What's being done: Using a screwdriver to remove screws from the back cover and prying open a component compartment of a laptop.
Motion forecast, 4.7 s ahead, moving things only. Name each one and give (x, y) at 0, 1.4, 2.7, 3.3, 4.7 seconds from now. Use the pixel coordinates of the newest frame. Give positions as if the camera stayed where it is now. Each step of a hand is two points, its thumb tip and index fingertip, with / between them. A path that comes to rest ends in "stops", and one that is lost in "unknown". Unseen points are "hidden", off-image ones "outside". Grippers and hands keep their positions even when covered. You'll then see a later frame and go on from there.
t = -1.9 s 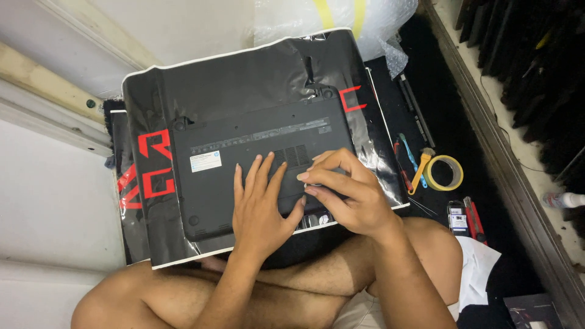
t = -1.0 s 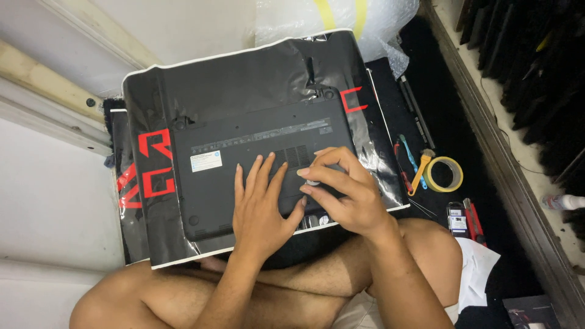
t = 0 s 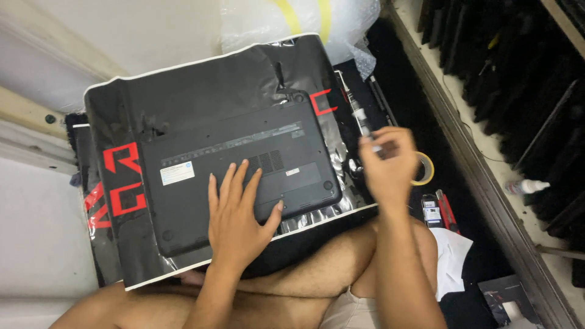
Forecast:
gray and black screwdriver: (363, 123) (336, 140) stops
red and black screwdriver: hidden (374, 147) (323, 214) (310, 212) (305, 222)
right hand: (364, 141)/(377, 147) (369, 151)/(376, 152) (323, 221)/(322, 214) (329, 229)/(317, 214) (317, 239)/(316, 232)

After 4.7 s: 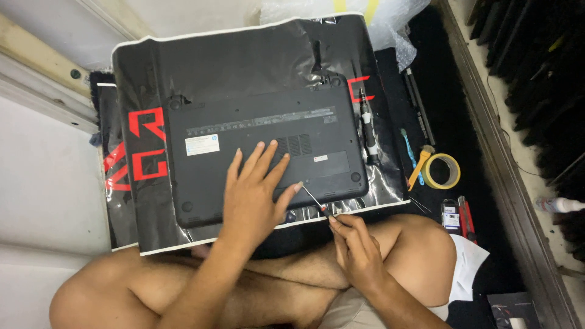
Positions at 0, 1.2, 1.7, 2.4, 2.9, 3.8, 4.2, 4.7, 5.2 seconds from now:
gray and black screwdriver: (368, 131) (396, 128) (395, 138) (400, 144) (355, 150) (324, 166) (314, 172) stops
red and black screwdriver: (325, 211) (415, 101) (427, 108) (357, 128) stops
right hand: (333, 229)/(334, 222) (386, 135)/(407, 122) (410, 117)/(409, 105) (407, 114)/(382, 148) (336, 160)/(382, 117) (315, 173)/(330, 140) (304, 178)/(306, 162) (305, 177)/(306, 161) (305, 175)/(309, 158)

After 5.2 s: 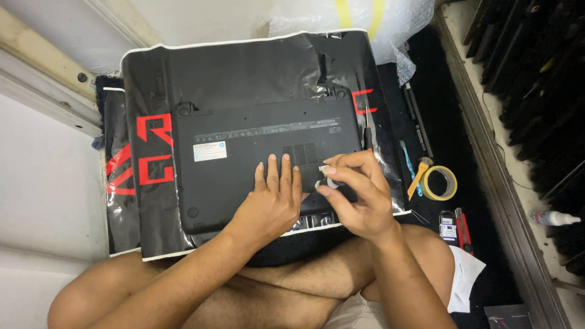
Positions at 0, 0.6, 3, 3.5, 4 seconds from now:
gray and black screwdriver: (330, 182) (333, 178) (386, 141) stops
right hand: (320, 185)/(325, 169) (336, 184)/(328, 163) unknown

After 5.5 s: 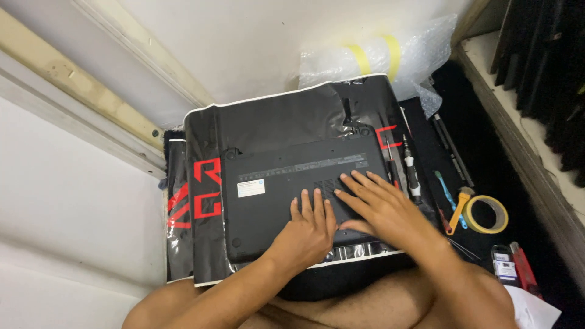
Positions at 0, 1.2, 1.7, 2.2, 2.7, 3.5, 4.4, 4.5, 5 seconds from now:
gray and black screwdriver: (411, 173) (411, 173) (411, 173) (414, 167) (411, 170) (412, 187) (226, 136) (223, 136) (311, 228)
laptop compartment cover: (345, 210) (449, 171) (442, 164) (442, 164) (442, 164) (442, 164) hidden hidden hidden
left hand: (330, 218)/(326, 197) (269, 202)/(256, 179) (268, 205)/(257, 183) (266, 203)/(256, 183) (239, 201)/(232, 182) (223, 197)/(224, 198) (228, 171)/(217, 158) (229, 172)/(217, 159) (229, 194)/(219, 174)
right hand: (348, 216)/(341, 191) (459, 188)/(462, 182) (432, 181)/(439, 178) (415, 179)/(426, 187) (415, 183)/(427, 187) (415, 191)/(428, 176) (239, 137)/(244, 100) (240, 133)/(245, 98) (326, 227)/(351, 189)

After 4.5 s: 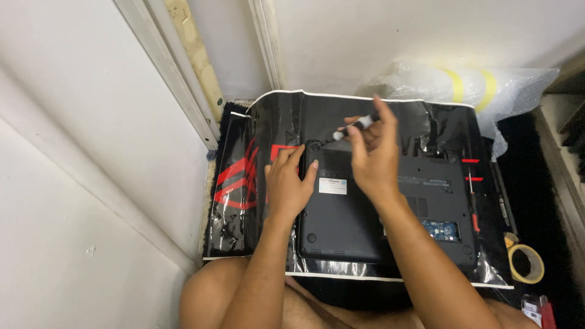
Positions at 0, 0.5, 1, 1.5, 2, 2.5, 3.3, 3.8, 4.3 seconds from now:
gray and black screwdriver: (354, 128) (422, 235) (347, 203) (312, 204) (308, 204) (311, 204) (314, 203) (305, 206) (311, 202)
left hand: (316, 163)/(303, 147) (311, 184)/(301, 162) (294, 208)/(293, 201) (292, 205)/(296, 199) (294, 206)/(298, 200) (293, 204)/(299, 205) (294, 208)/(297, 202) (297, 217)/(305, 206) (311, 217)/(316, 201)
right hand: (357, 129)/(383, 97) (423, 239)/(458, 208) (346, 211)/(376, 183) (313, 215)/(309, 189) (313, 213)/(298, 194) (300, 215)/(291, 201) (309, 212)/(306, 194) (304, 212)/(293, 199) (306, 215)/(300, 194)

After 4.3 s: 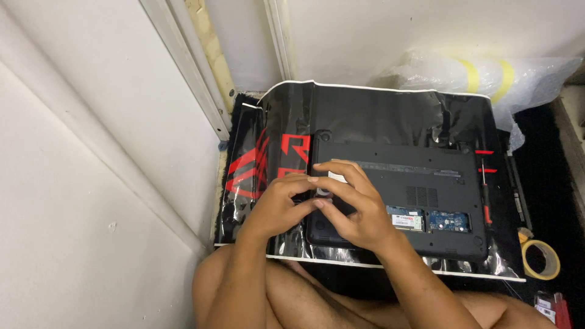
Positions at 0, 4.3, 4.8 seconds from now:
gray and black screwdriver: (323, 190) (327, 178) (331, 175)
left hand: (322, 203)/(327, 187) (328, 182)/(326, 162) (338, 179)/(337, 159)

